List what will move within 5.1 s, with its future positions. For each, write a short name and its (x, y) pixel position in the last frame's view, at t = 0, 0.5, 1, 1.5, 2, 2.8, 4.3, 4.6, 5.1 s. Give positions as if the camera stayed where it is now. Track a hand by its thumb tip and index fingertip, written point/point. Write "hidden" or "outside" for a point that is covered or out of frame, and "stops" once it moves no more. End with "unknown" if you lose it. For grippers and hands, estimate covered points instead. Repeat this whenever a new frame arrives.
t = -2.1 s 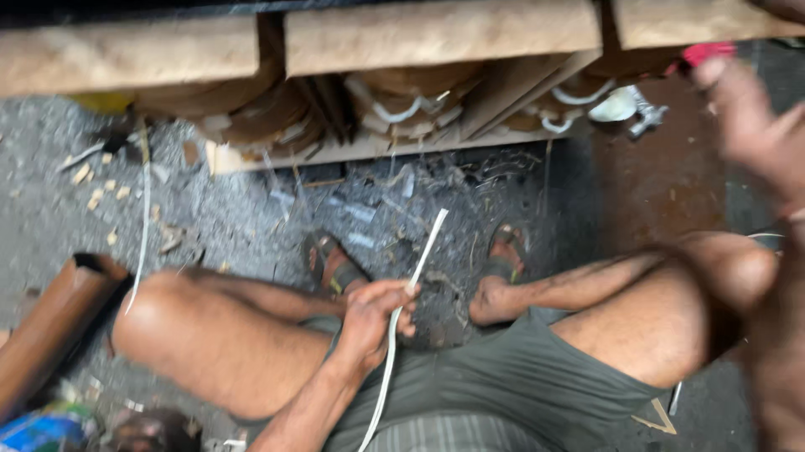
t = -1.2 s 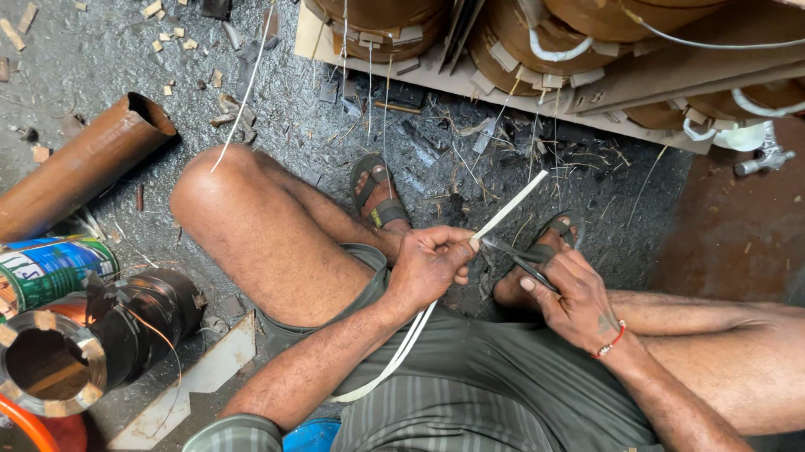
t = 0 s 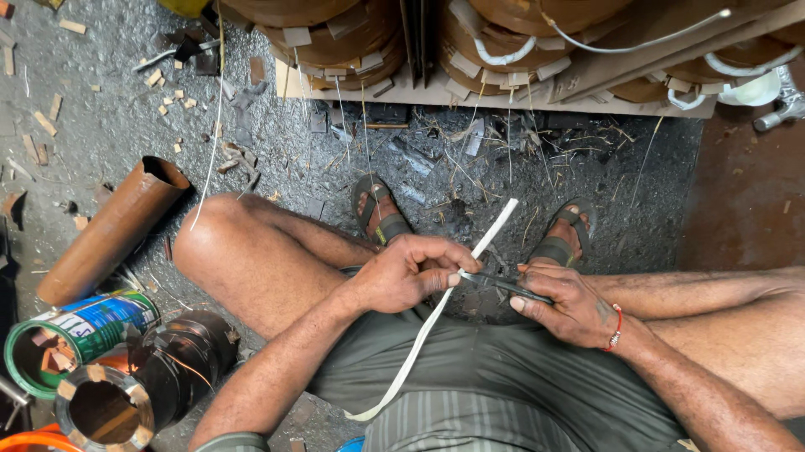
long white insulating sleeving: (419, 342) (419, 341) (422, 344) (414, 373) (398, 346) stops
dark metal scissors: (503, 286) (502, 282) (507, 281) (489, 310) outside hidden hidden hidden outside
short white sleeve piece: hidden hidden hidden hidden (459, 231) (466, 200) (512, 213) (504, 190) (512, 149)
short white sleeve piece: hidden hidden hidden hidden (453, 195) (459, 165) (475, 184) (468, 161) (482, 167)
left hand: (459, 279)/(470, 271) (459, 281)/(477, 260) (464, 283)/(482, 262) (451, 310)/(489, 293) (449, 236)/(457, 217) (488, 171)/(489, 165) (512, 169)/(515, 167) (505, 150)/(503, 142) (507, 140)/(518, 141)
right hand: (515, 303)/(526, 301) (512, 303)/(517, 298) (521, 292)/(531, 277) (496, 323)/(510, 311) (518, 328)/(519, 284) (537, 137)/(521, 137) (514, 109)/(505, 116) (508, 103)/(503, 109) (513, 98)/(504, 103)

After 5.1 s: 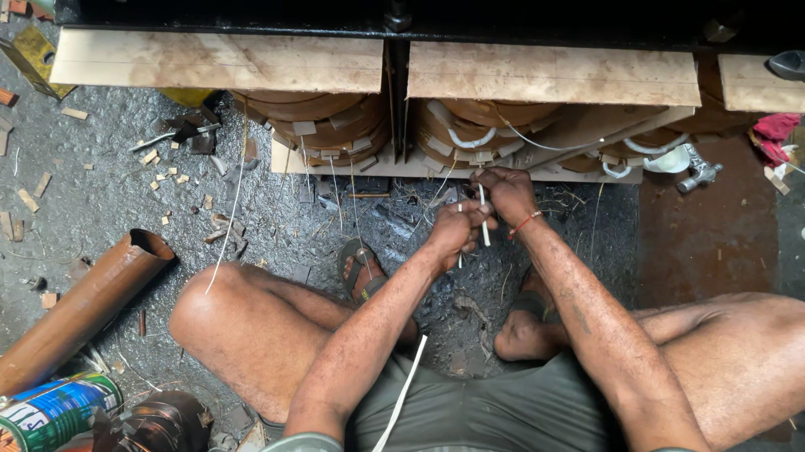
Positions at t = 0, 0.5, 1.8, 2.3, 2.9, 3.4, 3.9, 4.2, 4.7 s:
short white sleeve piece: (484, 216) (477, 208) (477, 182) (480, 178) stops
short white sleeve piece: (459, 232) (453, 212) (458, 211) (460, 225) (394, 251) (411, 270) (433, 284) (432, 289) (443, 282)
thin coil lead wire: (441, 185) (441, 185) (441, 185) (441, 185) (444, 181) (440, 193) (456, 209) (457, 208) (455, 202)
left hand: (479, 208)/(488, 209) (480, 187)/(481, 188) (476, 181)/(490, 186) (477, 174)/(485, 181) (393, 209)/(404, 202) (418, 238)/(423, 234) (449, 260)/(448, 253) (448, 259)/(448, 255) (446, 247)/(449, 245)
right hand: (481, 174)/(473, 178) (490, 175)/(480, 177) (482, 229)/(477, 224) (484, 229)/(485, 219) (441, 195)/(438, 191) (435, 196)/(429, 195) (452, 229)/(446, 218) stops

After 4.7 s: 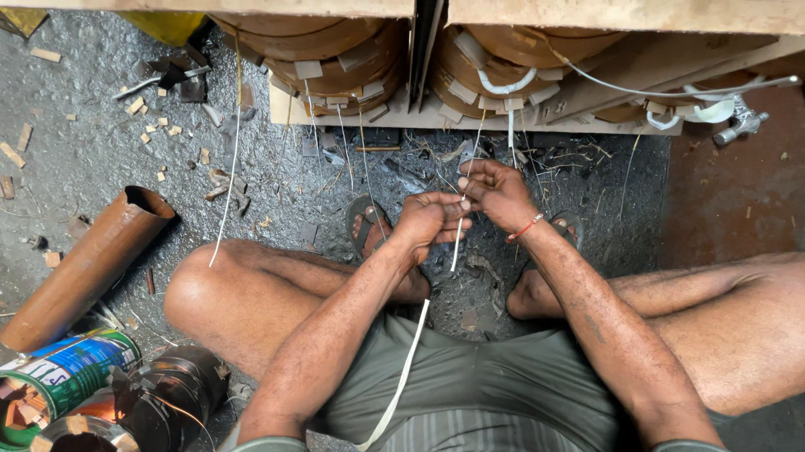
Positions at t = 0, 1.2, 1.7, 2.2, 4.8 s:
short white sleeve piece: (458, 240) (473, 166) (480, 124) (477, 134) hidden
thin coil lead wire: (474, 153) hidden (461, 183) (460, 185) hidden
left hand: (462, 203)/(465, 201) (478, 133)/(488, 139) (485, 120)/(479, 117) (485, 135)/(478, 136) (489, 114)/(479, 121)
right hand: (464, 181)/(461, 170) (489, 117)/(478, 121) (474, 163)/(486, 145) (468, 177)/(477, 165) unknown

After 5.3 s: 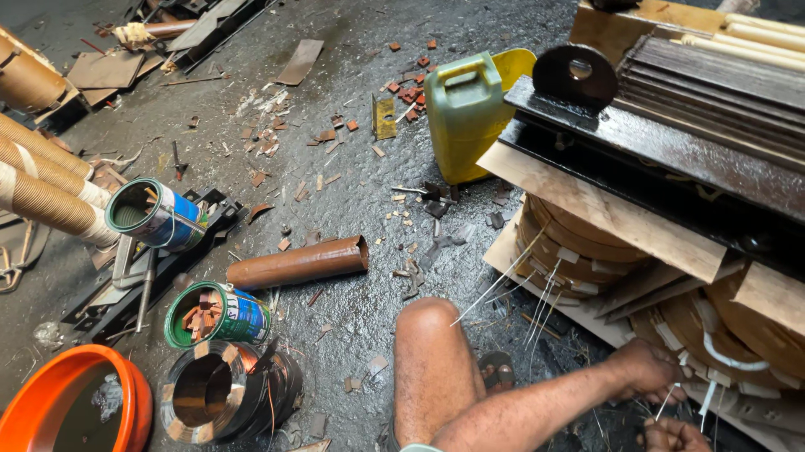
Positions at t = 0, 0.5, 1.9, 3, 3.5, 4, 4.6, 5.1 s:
short white sleeve piece: (708, 397) (708, 397) (677, 370) stops
short white sleeve piece: (667, 399) (664, 396) (687, 396) (698, 391) (703, 391) stops
left hand: (686, 372)/(685, 377) (670, 372)/(684, 379) (664, 387)/(673, 382) (676, 385)/(683, 379) (678, 385)/(683, 380) (674, 386)/(676, 381) (669, 387)/(679, 379) (674, 382)/(679, 377)

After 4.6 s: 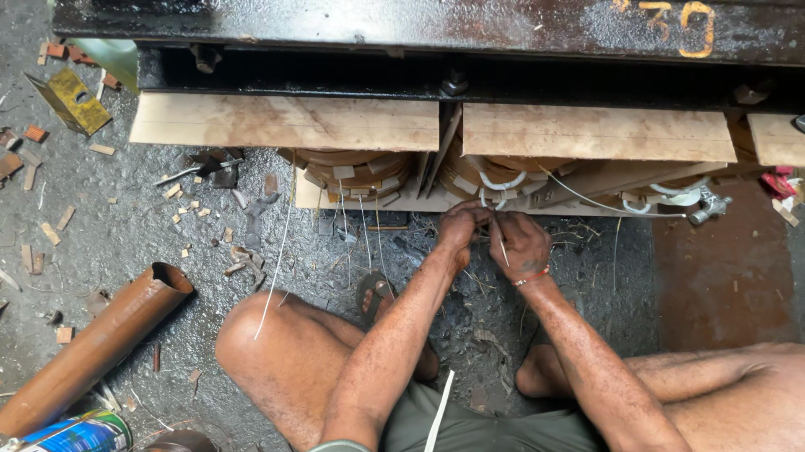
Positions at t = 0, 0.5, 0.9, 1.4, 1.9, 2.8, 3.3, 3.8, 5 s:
thin coil lead wire: (503, 249) (501, 238) (474, 249) (483, 241) (490, 242) (501, 243) (493, 245) (484, 248) hidden
left hand: (483, 215)/(486, 205) (484, 208)/(485, 202) (485, 207)/(486, 203) (489, 208)/(489, 201) (485, 207)/(486, 202) (481, 200)/(485, 200) stops

